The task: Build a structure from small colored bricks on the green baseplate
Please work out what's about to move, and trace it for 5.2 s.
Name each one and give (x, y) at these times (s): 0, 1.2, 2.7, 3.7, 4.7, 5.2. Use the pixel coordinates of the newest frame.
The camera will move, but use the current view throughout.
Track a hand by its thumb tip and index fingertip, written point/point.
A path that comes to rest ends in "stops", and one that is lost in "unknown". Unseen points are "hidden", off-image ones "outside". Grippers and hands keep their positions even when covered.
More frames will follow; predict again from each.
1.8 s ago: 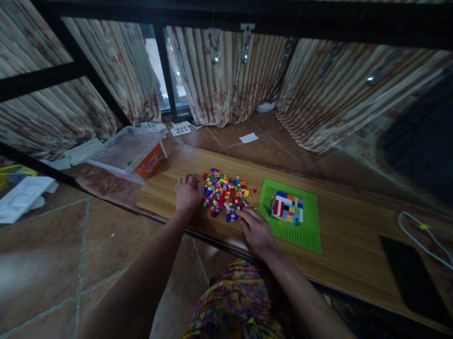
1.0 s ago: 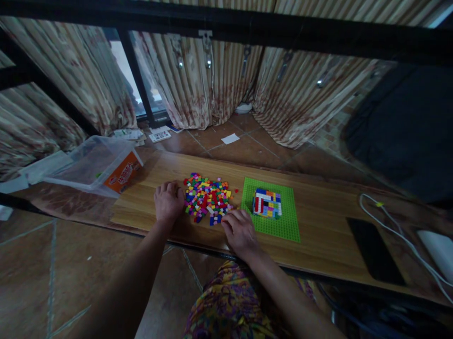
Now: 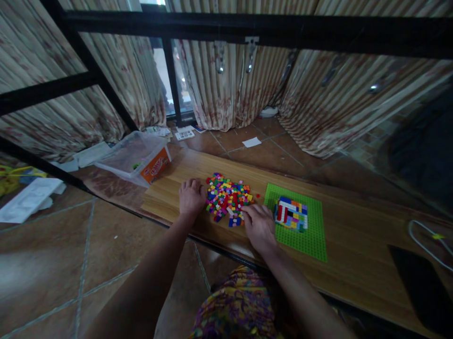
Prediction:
right hand: (244, 212)/(240, 211) (230, 194)/(227, 194) (304, 223)/(297, 224) (316, 220)/(313, 215) (305, 219)/(303, 214) (297, 222)/(294, 213)

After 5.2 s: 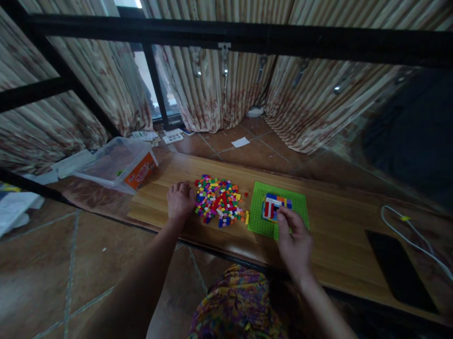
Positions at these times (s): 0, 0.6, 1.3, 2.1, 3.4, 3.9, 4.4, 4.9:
small yellow brick: hidden hidden hidden (236, 196) (282, 212) stops
right hand: (281, 217)/(279, 209) (243, 221)/(236, 220) (236, 214)/(231, 212) (236, 200)/(232, 201) (284, 216)/(279, 215) (287, 212)/(292, 206) (285, 212)/(287, 206) (293, 215)/(294, 209)

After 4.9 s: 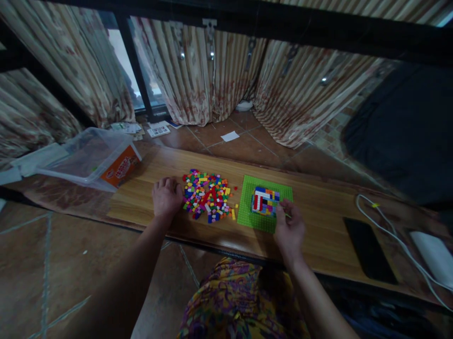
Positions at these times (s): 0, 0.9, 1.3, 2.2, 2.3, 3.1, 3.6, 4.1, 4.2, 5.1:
small orange brick: hidden hidden hidden (257, 218) (266, 216) (269, 208) (267, 208) (268, 208) stops
right hand: (280, 207)/(281, 201) (228, 203)/(222, 204) (223, 201)/(218, 202) (257, 220)/(255, 222) (267, 218)/(265, 220) (271, 209)/(266, 212) (270, 208)/(266, 213) (269, 208)/(268, 211) (270, 205)/(272, 208) (268, 205)/(273, 207)

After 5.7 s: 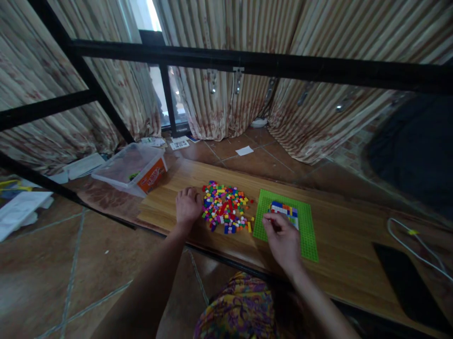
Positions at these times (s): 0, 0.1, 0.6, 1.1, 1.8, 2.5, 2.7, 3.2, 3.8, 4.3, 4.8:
small lavender brick: hidden hidden hidden hidden hidden (227, 203) (244, 215) (292, 237) (289, 224) stops
right hand: (265, 220)/(262, 218) (251, 221)/(247, 218) (231, 220)/(226, 220) (215, 208)/(211, 209) (221, 208)/(218, 208) (226, 203)/(224, 205) (246, 214)/(244, 212) (296, 238)/(294, 235) (290, 227)/(286, 223) stops

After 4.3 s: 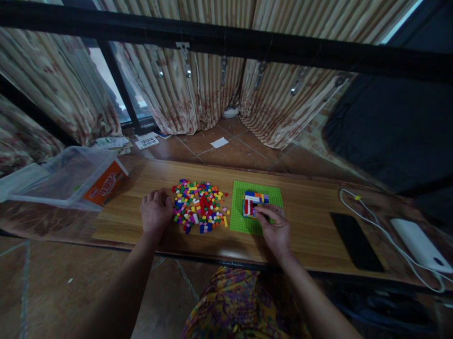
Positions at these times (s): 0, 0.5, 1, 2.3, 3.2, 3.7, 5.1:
right hand: (258, 213)/(256, 210) (259, 215)/(257, 210) (258, 209)/(268, 198) (257, 205)/(263, 198) (229, 245)/(223, 242) (210, 237)/(209, 228) (224, 231)/(218, 233)

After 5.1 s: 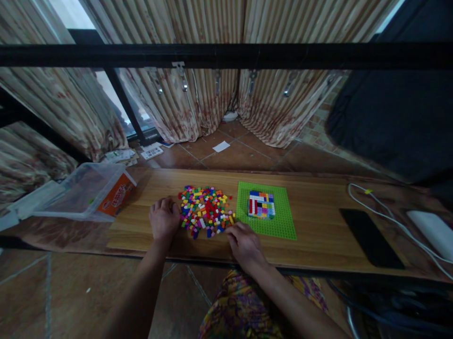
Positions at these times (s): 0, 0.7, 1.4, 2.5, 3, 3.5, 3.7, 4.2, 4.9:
white rectangular brick: (202, 223) (202, 223) (202, 223) (202, 223) (203, 224) (213, 220) (233, 228) (267, 224) (272, 214)
right hand: (230, 234)/(225, 237) (219, 232)/(217, 229) (218, 234)/(217, 228) (206, 230)/(202, 223) (204, 227)/(201, 223) (210, 228)/(211, 220) (230, 236)/(233, 225) (268, 227)/(266, 223) (277, 216)/(272, 214)

